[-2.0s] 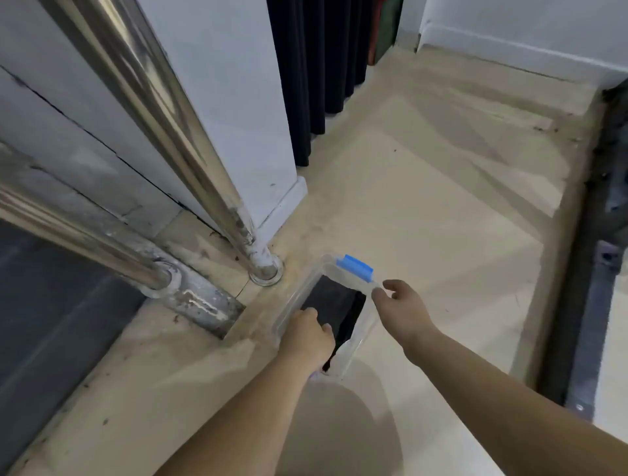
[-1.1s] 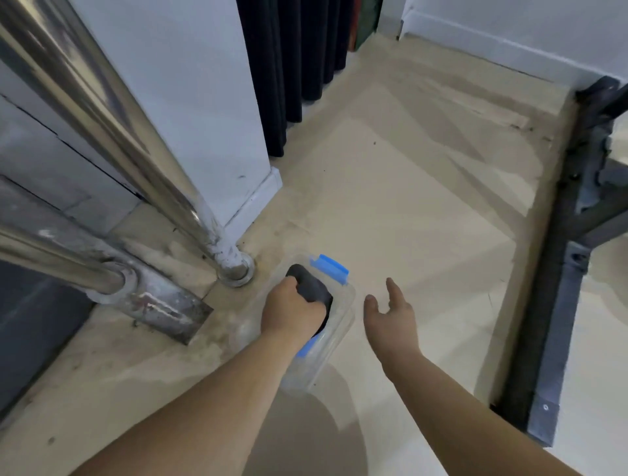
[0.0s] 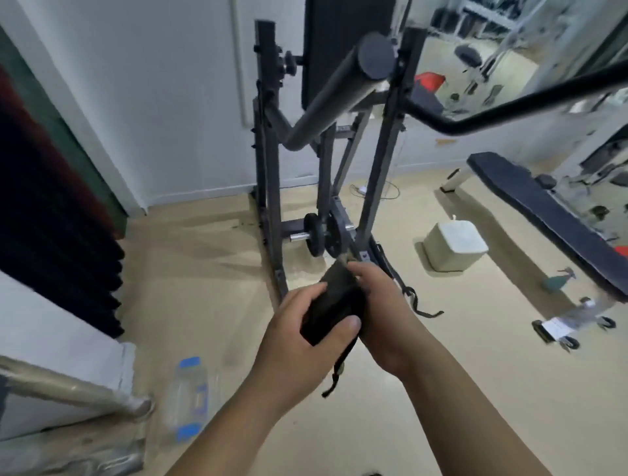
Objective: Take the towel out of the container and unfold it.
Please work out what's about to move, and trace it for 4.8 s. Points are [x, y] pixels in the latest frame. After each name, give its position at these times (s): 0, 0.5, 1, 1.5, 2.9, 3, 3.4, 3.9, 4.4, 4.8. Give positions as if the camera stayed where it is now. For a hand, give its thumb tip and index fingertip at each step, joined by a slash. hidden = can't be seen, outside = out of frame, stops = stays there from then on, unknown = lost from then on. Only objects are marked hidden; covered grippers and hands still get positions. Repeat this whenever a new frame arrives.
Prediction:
gray and green towel: [336, 304] outside outside outside outside outside [622, 105] [556, 108] [526, 141] [525, 160]
left hand: [355, 321]/[338, 285] outside outside outside outside/[611, 103] outside/[614, 105] [614, 97]/[607, 97] [561, 101]/[558, 108] [532, 128]/[534, 129] [523, 156]/[518, 158]
right hand: [345, 267]/[326, 287] outside outside outside outside outside outside [568, 98]/[558, 104] [520, 150]/[514, 149] [530, 155]/[528, 155]

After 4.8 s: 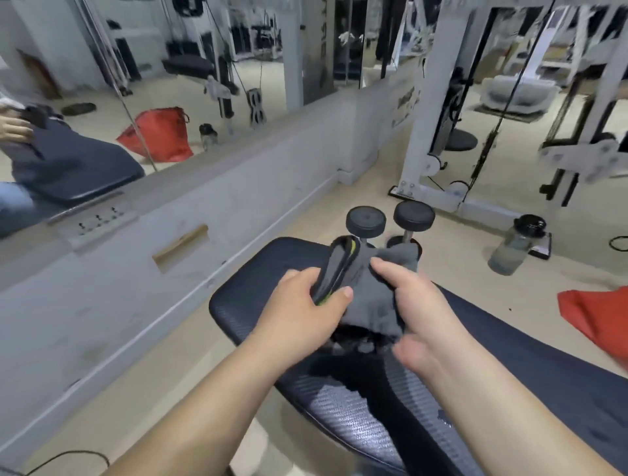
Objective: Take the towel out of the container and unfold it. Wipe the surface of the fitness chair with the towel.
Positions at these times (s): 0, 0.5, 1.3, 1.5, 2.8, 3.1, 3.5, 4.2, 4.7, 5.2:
gray and green towel: [367, 292] [360, 298] [284, 280] [271, 293] [270, 299] [291, 275] [340, 263] [332, 279] [330, 252] [271, 257]
left hand: [348, 287]/[335, 299] [315, 318]/[312, 312] [240, 304]/[239, 301] [244, 306]/[228, 301] [210, 305]/[218, 307] [222, 295]/[231, 288] [264, 299]/[271, 297] [260, 299]/[266, 300] [235, 301]/[247, 288] [207, 295]/[220, 280]
right hand: [370, 263]/[362, 258] [332, 332]/[335, 298] [263, 305]/[263, 287] [259, 313]/[258, 296] [257, 325]/[260, 296] [265, 295]/[276, 272] [312, 280]/[326, 260] [302, 297]/[313, 274] [302, 254]/[315, 242] [241, 275]/[252, 258]

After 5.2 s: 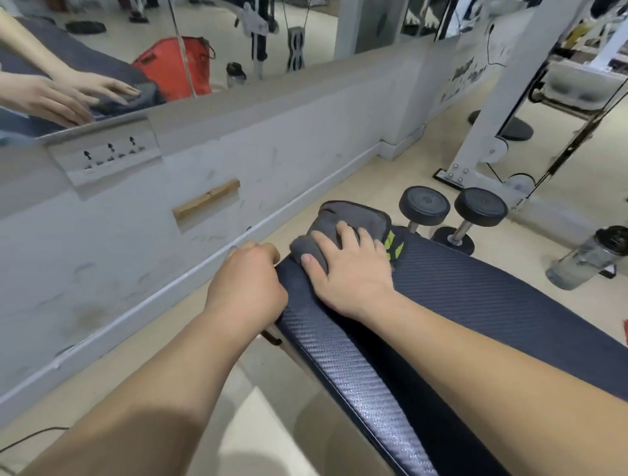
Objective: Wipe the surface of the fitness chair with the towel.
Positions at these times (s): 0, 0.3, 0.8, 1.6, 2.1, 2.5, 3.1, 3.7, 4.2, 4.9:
gray and green towel: [345, 238] [351, 337] [325, 258] [552, 361] [512, 343] [474, 381] outside outside outside outside
left hand: [262, 279]/[277, 260] [260, 293]/[284, 276] [255, 290]/[263, 269] [476, 472]/[465, 435] [401, 397]/[421, 389] [418, 386]/[434, 380] [579, 453]/[592, 434] [568, 427]/[585, 419] outside outside
right hand: [307, 257]/[315, 234] [334, 397]/[323, 344] [283, 284]/[292, 253] [516, 390]/[524, 338] [474, 363]/[490, 320] [457, 432]/[446, 358] outside/[600, 382] outside/[586, 423] outside outside

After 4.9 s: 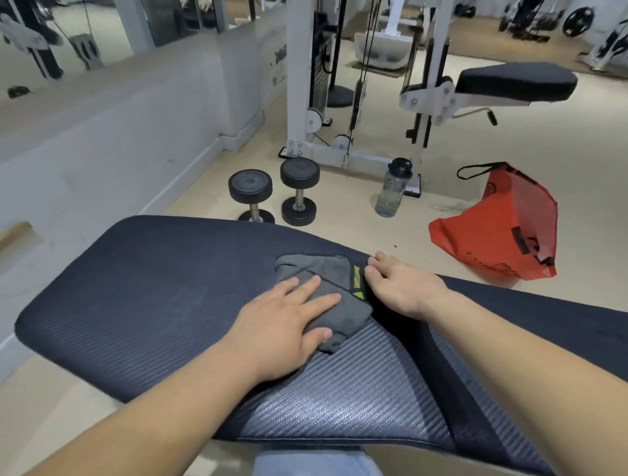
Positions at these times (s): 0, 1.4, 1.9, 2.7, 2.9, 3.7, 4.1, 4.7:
gray and green towel: [324, 294] [353, 307] [383, 282] [405, 284] [405, 284] [486, 319] [480, 307] [464, 300]
left hand: [330, 324]/[336, 285] [376, 330]/[360, 301] [403, 288]/[381, 278] [429, 289]/[403, 269] [428, 287]/[403, 270] [499, 335]/[486, 306] [487, 322]/[477, 293] [495, 315]/[471, 291]
right hand: [368, 267]/[368, 261] [409, 274]/[403, 277] [476, 282]/[467, 290] [480, 278]/[468, 290] [518, 287]/[508, 306] [561, 335]/[544, 338] [549, 333]/[532, 338] [579, 327]/[557, 322]

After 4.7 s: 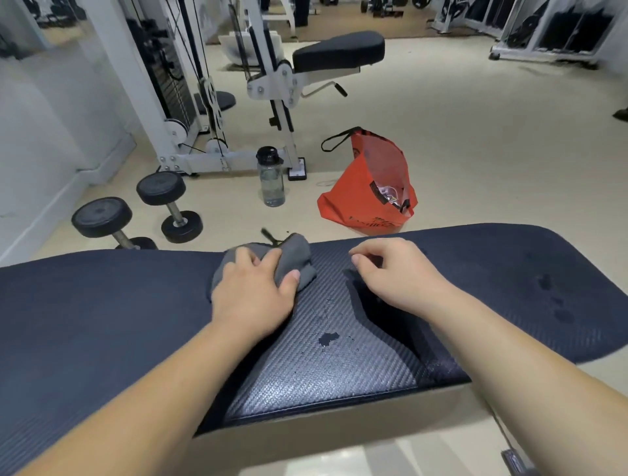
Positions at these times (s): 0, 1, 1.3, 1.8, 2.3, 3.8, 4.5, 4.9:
gray and green towel: [272, 265] [362, 334] [372, 310] [396, 302] [316, 273] [297, 310] [403, 248] [347, 282]
left hand: [296, 270]/[283, 254] [365, 360]/[359, 316] [390, 332]/[372, 296] [403, 317]/[389, 283] [326, 288]/[310, 258] [247, 297]/[258, 285] [313, 257]/[313, 256] [309, 259]/[311, 256]
right hand: [357, 255]/[347, 257] [435, 291]/[405, 288] [477, 269]/[447, 257] [459, 273]/[434, 265] [394, 267]/[380, 260] [279, 335]/[286, 292] [398, 253]/[399, 237] [345, 296]/[338, 268]

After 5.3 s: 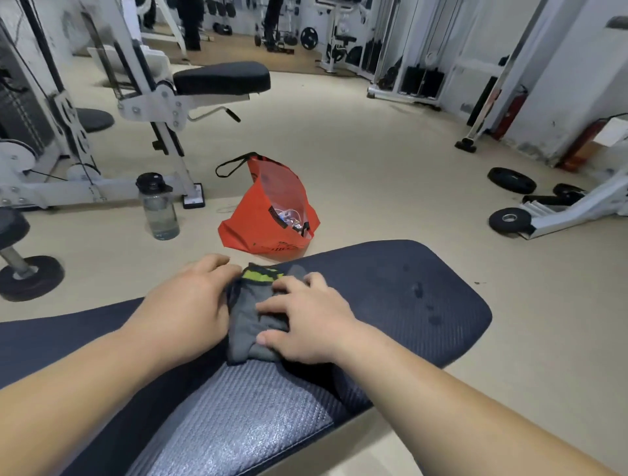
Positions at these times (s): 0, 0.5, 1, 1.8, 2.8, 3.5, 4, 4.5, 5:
gray and green towel: [265, 311] [256, 314] [248, 290] [264, 407] [359, 346] [397, 330] [420, 304] [404, 253] [399, 257]
left hand: [220, 297]/[239, 275] [219, 301]/[217, 302] [161, 298]/[187, 275] [238, 342]/[274, 330] [423, 356]/[413, 303] [434, 348]/[427, 305] [434, 315]/[442, 289] [427, 257]/[426, 240] [412, 267]/[414, 246]
right hand: [256, 335]/[254, 308] [252, 333]/[247, 304] [234, 299]/[242, 284] [265, 411]/[252, 376] [410, 327]/[397, 330] [484, 301]/[486, 290] [494, 308]/[477, 299] [500, 305]/[492, 313] [497, 303]/[489, 308]

